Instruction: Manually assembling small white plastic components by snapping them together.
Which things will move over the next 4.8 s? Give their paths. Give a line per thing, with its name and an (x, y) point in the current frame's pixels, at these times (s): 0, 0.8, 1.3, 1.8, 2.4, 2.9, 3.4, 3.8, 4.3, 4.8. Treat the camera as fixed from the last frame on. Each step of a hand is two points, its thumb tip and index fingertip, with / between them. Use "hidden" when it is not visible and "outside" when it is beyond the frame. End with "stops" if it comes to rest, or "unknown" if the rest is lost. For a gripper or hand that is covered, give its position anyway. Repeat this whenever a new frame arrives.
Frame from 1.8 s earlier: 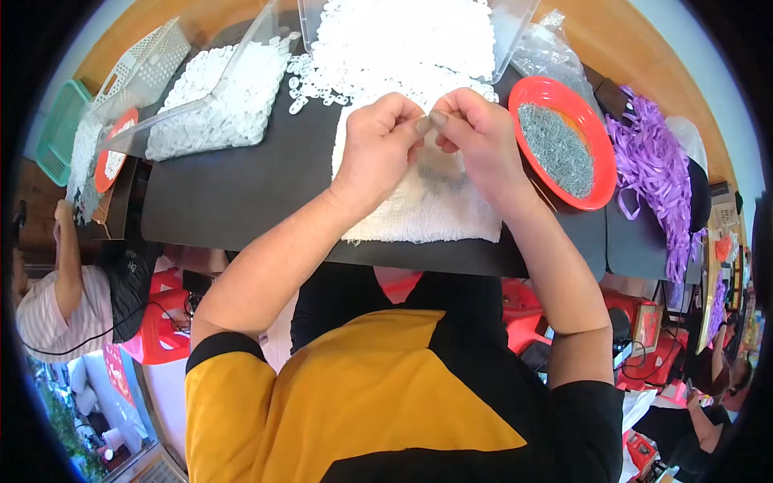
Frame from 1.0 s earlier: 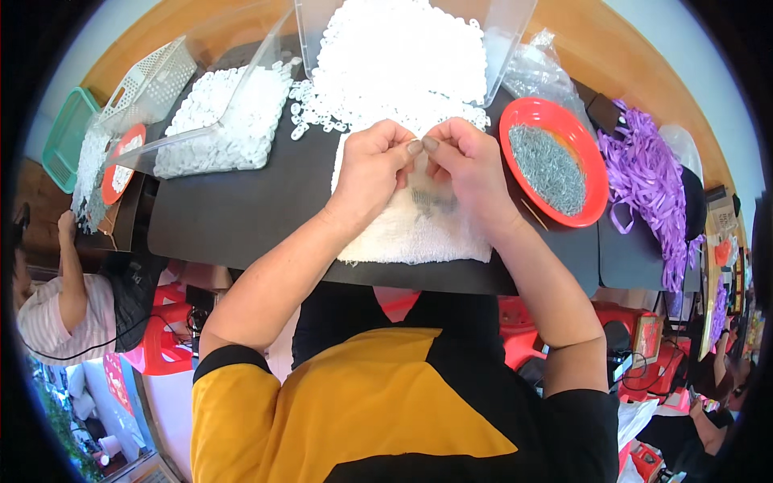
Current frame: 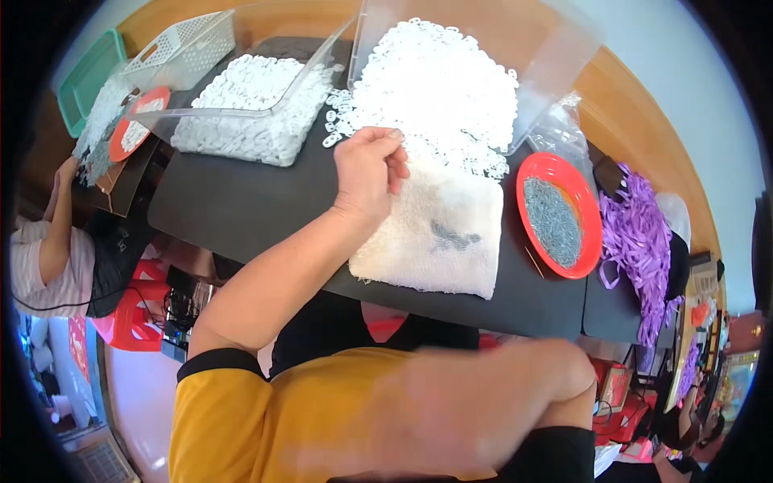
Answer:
small white plastic piece: hidden (423, 139) (435, 156) (436, 156) (437, 158) (452, 164) (454, 165) (463, 187) (463, 188) (463, 198)
small white plastic piece: hidden hidden hidden hidden (445, 191) (470, 161) (458, 162) (464, 185) (464, 186) (463, 196)
left hand: (402, 136)/(404, 141) (417, 140)/(419, 145) (435, 159)/(435, 164) (432, 158)/(433, 165) (434, 160)/(434, 166) (453, 166)/(448, 172) (452, 168)/(451, 176) (466, 201)/(465, 169) (470, 206)/(463, 177) (468, 216)/(463, 188)
right hand: (398, 482)/(353, 480) (467, 153)/(463, 144) (486, 176)/(481, 169) (465, 182)/(459, 180) (453, 193)/(457, 191) (475, 159)/(470, 162) (468, 164)/(461, 167) (474, 175)/(472, 187) (471, 180)/(468, 197) (471, 187)/(471, 210)

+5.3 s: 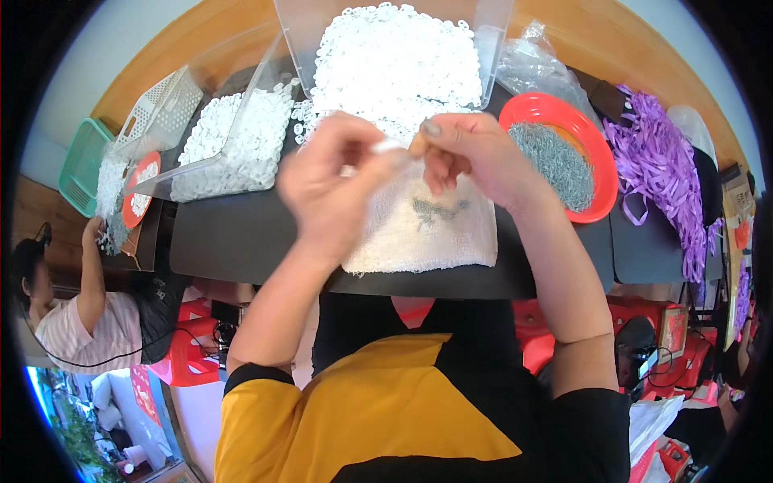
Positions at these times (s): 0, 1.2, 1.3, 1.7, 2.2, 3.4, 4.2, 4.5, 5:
small white plastic piece: hidden (397, 115) (411, 130) (405, 146) hidden hidden (406, 149) (395, 133) (392, 142)
left hand: (391, 149)/(373, 146) (409, 119)/(404, 113) (410, 133)/(405, 129) (407, 145)/(407, 153) (405, 148)/(413, 161) (413, 169)/(414, 164) (404, 147)/(406, 145) (394, 134)/(396, 133) (391, 143)/(393, 142)
right hand: (425, 132)/(425, 158) (447, 144)/(451, 146) (448, 140)/(444, 136) (422, 152)/(416, 141) (425, 152)/(422, 143) (453, 168)/(449, 166) (428, 158)/(430, 154) (440, 142)/(437, 137) (414, 165)/(406, 165)

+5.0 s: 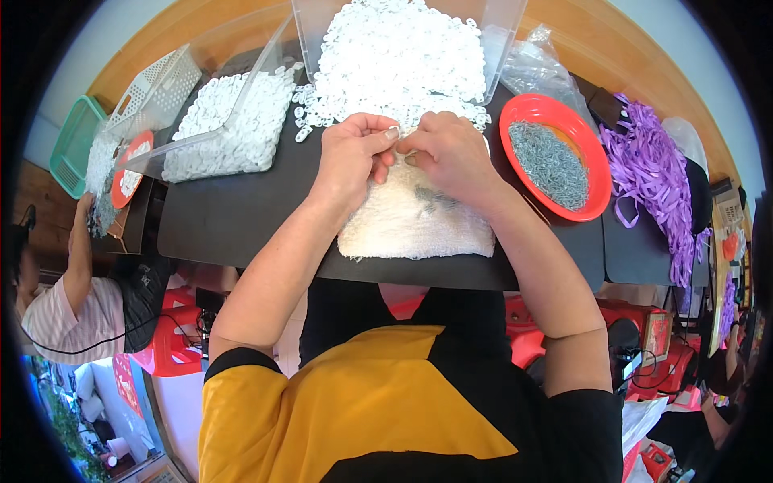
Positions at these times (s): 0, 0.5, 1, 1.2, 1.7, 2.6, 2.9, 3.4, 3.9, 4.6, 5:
small white plastic piece: (395, 130) (400, 134) (404, 135) (405, 137) (404, 138) (403, 140) (406, 140) (401, 139) (383, 123) stops
left hand: (394, 131)/(396, 131) (398, 136)/(399, 137) (403, 138)/(401, 136) (403, 139)/(403, 136) (405, 139)/(405, 139) (402, 139)/(404, 137) (403, 143)/(405, 145) (399, 142)/(400, 150) (378, 123)/(380, 128) stops
right hand: (415, 155)/(407, 154) (432, 145)/(429, 144) (425, 138)/(423, 136) (424, 140)/(424, 137) (421, 139)/(424, 138) (415, 145)/(416, 145) (421, 145)/(422, 145) (409, 145)/(412, 148) (435, 140)/(427, 131) (420, 118)/(404, 113) (423, 111)/(413, 104)

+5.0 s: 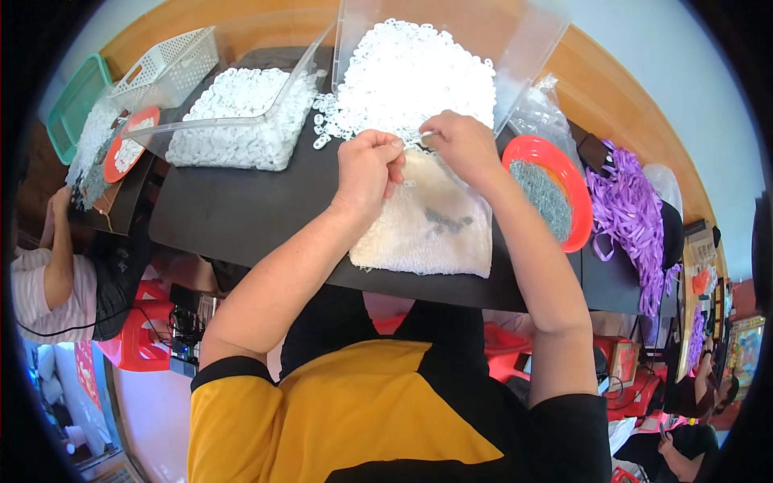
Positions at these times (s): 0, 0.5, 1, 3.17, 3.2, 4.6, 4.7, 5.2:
small white plastic piece: (401, 141) (409, 148) (408, 147) (427, 157) (427, 158) (437, 172) (437, 169) (438, 176)
small white plastic piece: (409, 184) (409, 184) (410, 177) (439, 151) (439, 152) (444, 169) stops
left hand: (400, 143)/(402, 148) (407, 149)/(407, 154) (405, 149)/(405, 152) (424, 159)/(421, 164) (425, 160)/(422, 166) (444, 186)/(439, 160) (442, 186)/(437, 159) (445, 190)/(438, 167)
right hand: (434, 139)/(426, 131) (461, 164)/(459, 162) (420, 184)/(423, 177) (439, 151)/(436, 158) (439, 151)/(437, 159) (447, 161)/(445, 179) stops

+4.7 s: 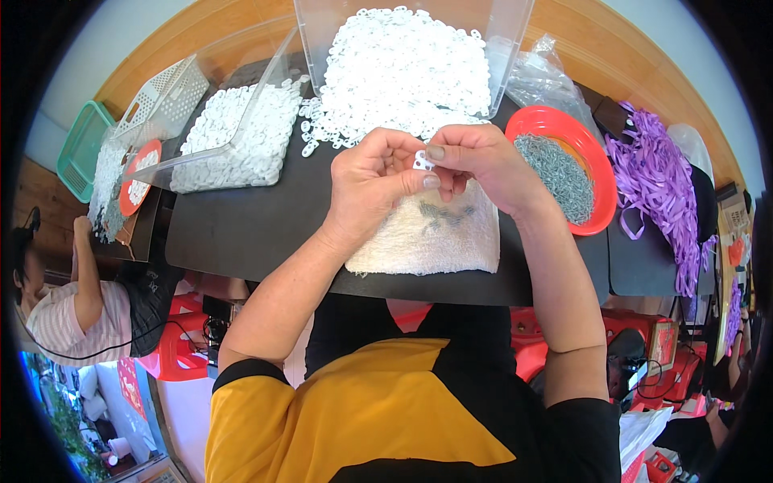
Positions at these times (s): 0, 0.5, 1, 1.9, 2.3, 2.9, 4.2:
small white plastic piece: (423, 161) (420, 169) (327, 120) hidden hidden hidden hidden
small white plastic piece: (424, 158) (420, 167) (329, 119) hidden hidden hidden hidden
left hand: (430, 177)/(422, 149) (430, 183)/(420, 159) (330, 119)/(317, 110) (411, 191)/(406, 188) (404, 163)/(406, 171) (399, 181)/(396, 176) (406, 157)/(406, 158)
right hand: (431, 150)/(435, 168) (425, 157)/(430, 175) (429, 151)/(438, 167) (440, 157)/(444, 159) (420, 170)/(416, 161) (425, 171)/(423, 170) (424, 160)/(423, 164)

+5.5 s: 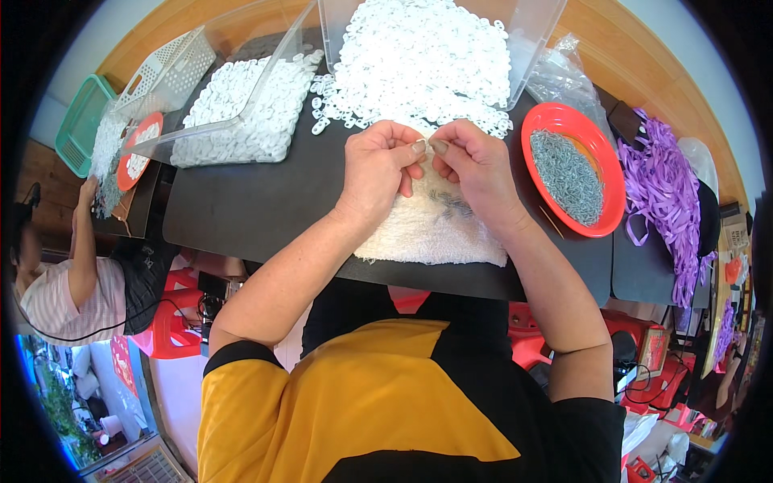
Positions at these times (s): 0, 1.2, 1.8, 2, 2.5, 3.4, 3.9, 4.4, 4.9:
right hand: (441, 147)/(435, 147) (443, 149)/(436, 146) (441, 143)/(438, 143) (439, 142)/(437, 143) (440, 145)/(438, 147) (436, 154)/(435, 155) (441, 152)/(437, 153) (447, 99)/(451, 90) (461, 147)/(460, 141)

